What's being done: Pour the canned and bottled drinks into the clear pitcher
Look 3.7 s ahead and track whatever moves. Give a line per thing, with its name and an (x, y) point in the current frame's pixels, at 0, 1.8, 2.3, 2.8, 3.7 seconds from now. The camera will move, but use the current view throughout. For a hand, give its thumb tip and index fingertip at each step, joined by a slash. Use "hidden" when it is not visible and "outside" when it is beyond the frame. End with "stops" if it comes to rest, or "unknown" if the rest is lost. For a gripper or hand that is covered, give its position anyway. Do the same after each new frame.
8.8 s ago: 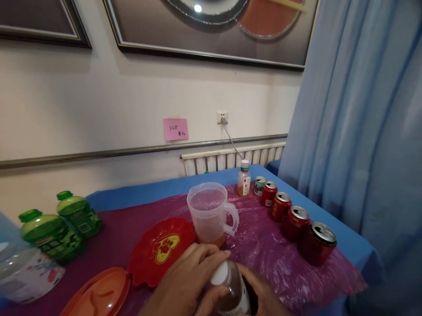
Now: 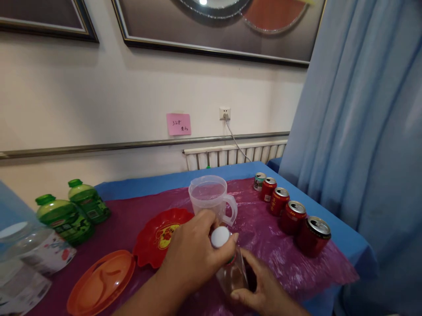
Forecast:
clear square bottle with green neck band: (230, 269) (213, 179) (209, 184) (237, 218) (219, 287)
white cap of square bottle: (220, 237) hidden hidden (173, 277) (179, 298)
right hand: (233, 298)/(227, 252) (217, 176)/(207, 177) (218, 179)/(206, 177) (238, 239)/(245, 209) (240, 288)/(236, 267)

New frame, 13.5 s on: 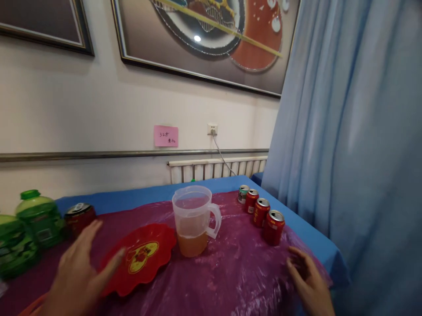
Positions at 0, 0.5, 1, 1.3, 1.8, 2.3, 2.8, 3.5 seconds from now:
red drink can: (273, 226) (275, 228) (248, 207) (228, 191) (205, 190) (200, 192) (194, 194) (192, 193)
right hand: (286, 261)/(288, 250) (268, 234)/(276, 224) unknown

